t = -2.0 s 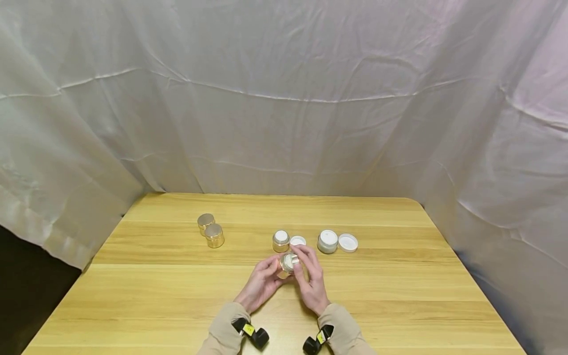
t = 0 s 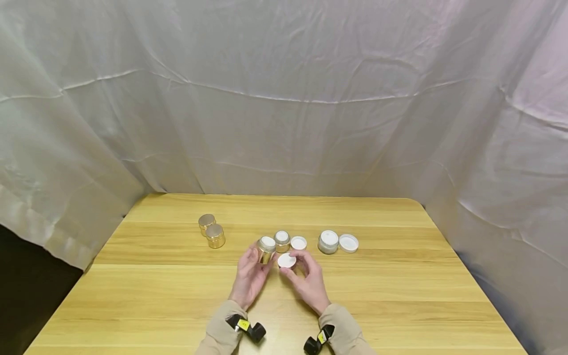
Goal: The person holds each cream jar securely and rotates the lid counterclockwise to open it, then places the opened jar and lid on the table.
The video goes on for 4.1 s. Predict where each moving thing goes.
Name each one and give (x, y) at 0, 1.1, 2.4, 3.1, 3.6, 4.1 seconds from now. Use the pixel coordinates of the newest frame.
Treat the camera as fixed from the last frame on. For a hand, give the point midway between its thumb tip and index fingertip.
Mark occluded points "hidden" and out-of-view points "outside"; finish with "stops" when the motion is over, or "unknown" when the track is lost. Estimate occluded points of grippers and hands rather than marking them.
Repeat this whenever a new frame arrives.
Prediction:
small gold cream jar: (265, 250) (245, 243) (236, 243) stops
gold lid with white lining: (287, 261) (267, 265) (254, 245) stops
left hand: (263, 245) (248, 243) (240, 240) (239, 239) (240, 240) (223, 243)
right hand: (287, 263) (267, 263) (260, 246) (274, 271) stops

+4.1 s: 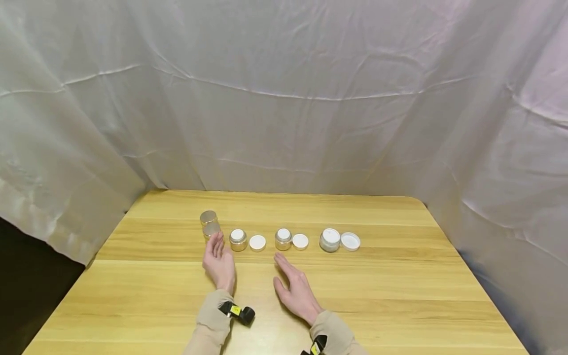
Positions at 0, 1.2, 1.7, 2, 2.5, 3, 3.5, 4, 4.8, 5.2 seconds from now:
small gold cream jar: (212, 236) (213, 238) (212, 238) (212, 238) (210, 243) (221, 249) (238, 248) (257, 250) (282, 261) (281, 261)
gold lid with white lining: (211, 229) (211, 229) (211, 229) (210, 229) (210, 233) (221, 240) (238, 240) (256, 241) (284, 252) (287, 253)
left hand: (225, 240) (212, 234) (212, 235) (211, 235) (206, 237) (222, 243) (240, 244) (260, 248) (282, 261) (283, 257)
right hand: (276, 268) (277, 267) (277, 267) (277, 267) (278, 267) (290, 259) (300, 255) (302, 255) (298, 260) (294, 259)

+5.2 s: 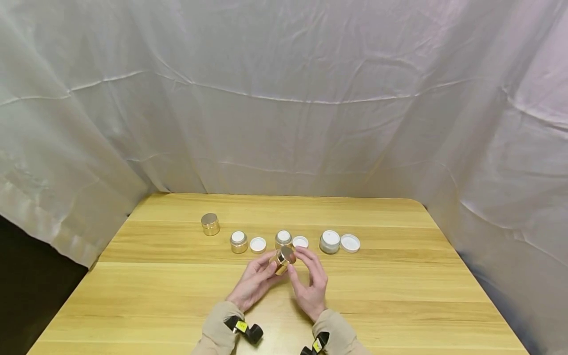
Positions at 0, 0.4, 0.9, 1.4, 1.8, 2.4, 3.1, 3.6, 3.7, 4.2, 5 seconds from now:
gold lid with white lining: (287, 254) (289, 260) (287, 265) stops
right hand: (294, 260) (288, 261) (282, 265) (280, 267) (285, 262) stops

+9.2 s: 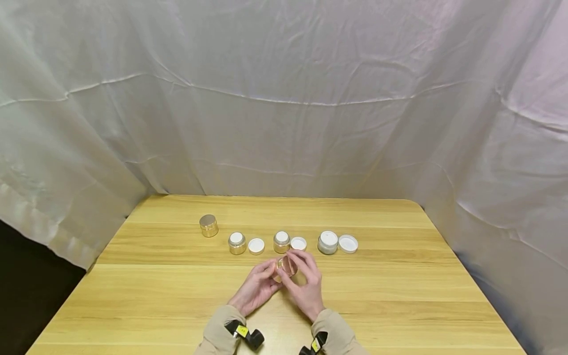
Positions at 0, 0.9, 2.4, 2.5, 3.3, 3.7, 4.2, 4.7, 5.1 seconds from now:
gold lid with white lining: (288, 265) (288, 267) (287, 267) (288, 267) (287, 267) (288, 266) (292, 264) (299, 260) (300, 258)
right hand: (284, 261) (284, 264) (282, 264) (282, 263) (281, 263) (282, 263) (289, 259) (300, 254) (300, 260)

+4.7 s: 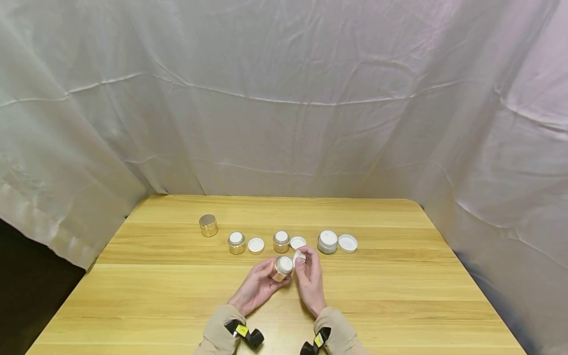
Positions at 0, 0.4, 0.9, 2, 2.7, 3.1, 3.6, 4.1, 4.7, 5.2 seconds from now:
left hand: (283, 260) (284, 260) (285, 265) (285, 261) (285, 261) (247, 250) (200, 236) (208, 226) (211, 225) (207, 228)

